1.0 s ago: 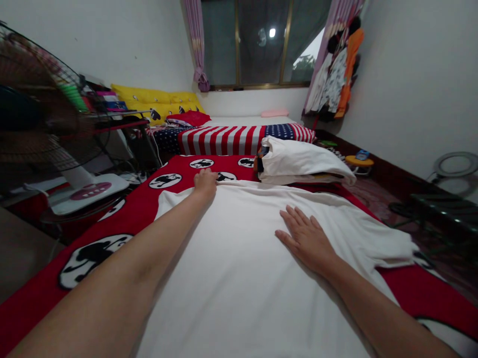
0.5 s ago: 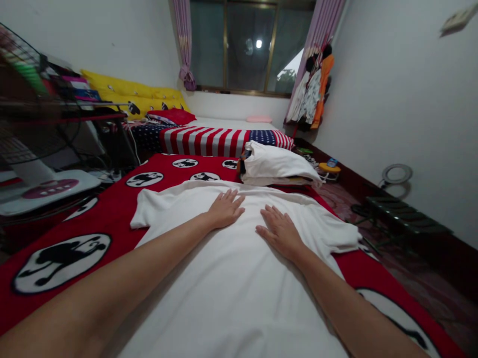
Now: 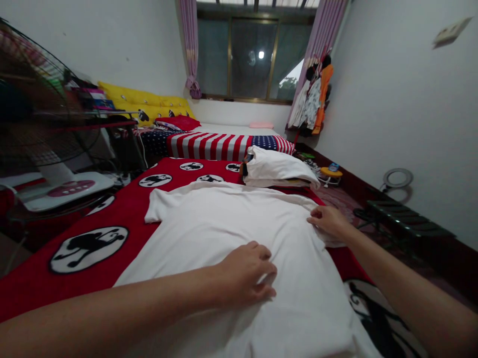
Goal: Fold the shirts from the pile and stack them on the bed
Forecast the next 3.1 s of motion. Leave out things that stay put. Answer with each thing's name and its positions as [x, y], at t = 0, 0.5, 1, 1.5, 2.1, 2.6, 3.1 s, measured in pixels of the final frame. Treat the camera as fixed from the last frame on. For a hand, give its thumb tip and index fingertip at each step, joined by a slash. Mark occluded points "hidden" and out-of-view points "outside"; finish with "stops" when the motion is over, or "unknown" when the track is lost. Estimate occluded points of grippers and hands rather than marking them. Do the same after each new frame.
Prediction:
white T-shirt with pink print: [235, 254] [239, 252] [239, 254] [241, 258] [245, 250] [246, 249] [247, 255]
left hand: [273, 297]/[275, 276] [300, 303]/[303, 303] [334, 338]/[332, 330] [243, 214]/[249, 206] [242, 218]/[238, 203] [228, 206]/[224, 194] [226, 203]/[222, 192]
right hand: [308, 217]/[309, 216] [316, 210]/[316, 212] [314, 219]/[316, 222] [333, 217]/[332, 220] [277, 196]/[280, 192] [279, 189]/[281, 190] [267, 204]/[272, 193]

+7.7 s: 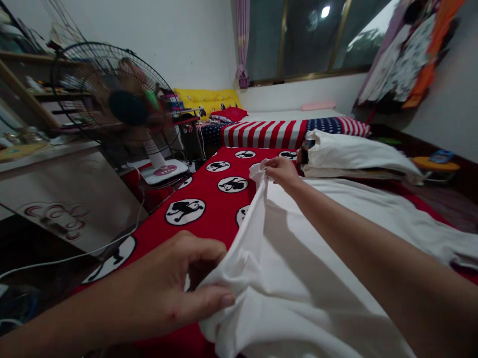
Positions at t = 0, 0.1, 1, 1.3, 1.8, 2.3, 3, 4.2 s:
white T-shirt with pink print: [306, 261] [328, 262] [338, 242] [331, 242] [330, 232] [329, 235] [326, 249] [325, 248]
right hand: [267, 171]/[263, 167] [282, 170]/[278, 165] [315, 190]/[319, 175] [333, 187]/[340, 177] [278, 172]/[280, 173] [281, 173]/[284, 172] [326, 195]/[322, 189] [323, 266]/[313, 268]

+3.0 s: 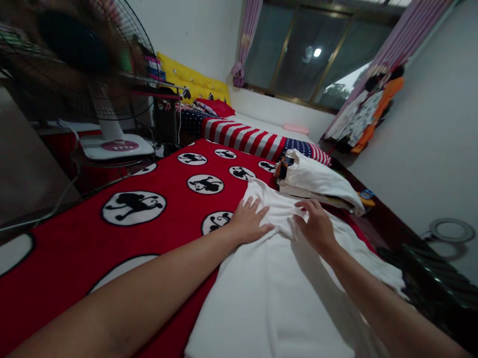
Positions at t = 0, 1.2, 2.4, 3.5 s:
white T-shirt with pink print: [288, 268] [290, 272] [283, 266] [293, 285]
left hand: [275, 225]/[268, 207] [272, 227]/[272, 213] [279, 245]/[290, 237] [282, 238]/[288, 226]
right hand: [297, 215]/[294, 208] [286, 293]/[277, 296] [284, 199]/[282, 199] [372, 215]/[374, 220]

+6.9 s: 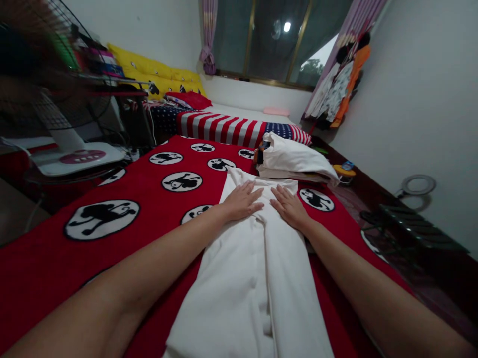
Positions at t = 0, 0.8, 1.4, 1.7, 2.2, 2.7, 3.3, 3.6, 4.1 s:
white T-shirt with pink print: [254, 254] [260, 266] [264, 217] [266, 215] [266, 244] [258, 236] [259, 241] [260, 247] [259, 247]
left hand: [262, 206]/[263, 191] outside [242, 183]/[239, 187] [244, 226]/[243, 208] [223, 252]/[227, 241] [229, 199]/[227, 190] [243, 205]/[240, 198] [237, 217]/[233, 210] [238, 220]/[239, 213]
right hand: [272, 201]/[272, 190] outside [297, 205]/[297, 201] [288, 232]/[288, 214] [307, 265]/[298, 243] [240, 209]/[237, 203] [242, 203]/[243, 197] [250, 209]/[259, 216] [253, 207]/[259, 210]

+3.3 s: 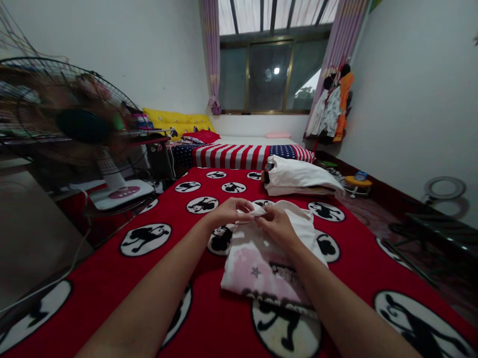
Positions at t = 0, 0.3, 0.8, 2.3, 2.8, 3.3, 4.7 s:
left hand: [255, 219]/[252, 215] [251, 231]/[248, 226] [253, 234]/[253, 228] [239, 198]/[241, 194] [289, 219]/[298, 209] [279, 211]/[282, 211] [258, 205]/[260, 202]
right hand: [254, 217]/[255, 213] [261, 223]/[271, 229] [264, 220]/[269, 222] [305, 222]/[316, 228] [307, 218]/[306, 217] [292, 217]/[287, 215] [304, 214]/[304, 213]

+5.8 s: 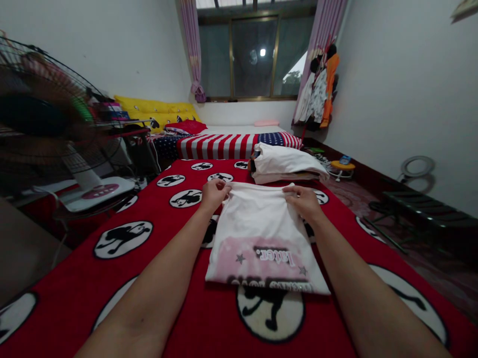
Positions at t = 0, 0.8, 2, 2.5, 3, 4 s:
white T-shirt with pink print: [263, 234] [263, 232] [261, 226] [268, 218] [273, 212] [265, 218]
left hand: [230, 188]/[227, 188] [250, 209]/[246, 197] [226, 196]/[225, 193] [201, 181]/[210, 183] [198, 183]/[206, 184] [216, 191]/[218, 189]
right hand: [288, 198]/[283, 191] [266, 210]/[271, 199] [258, 254]/[242, 245] unknown

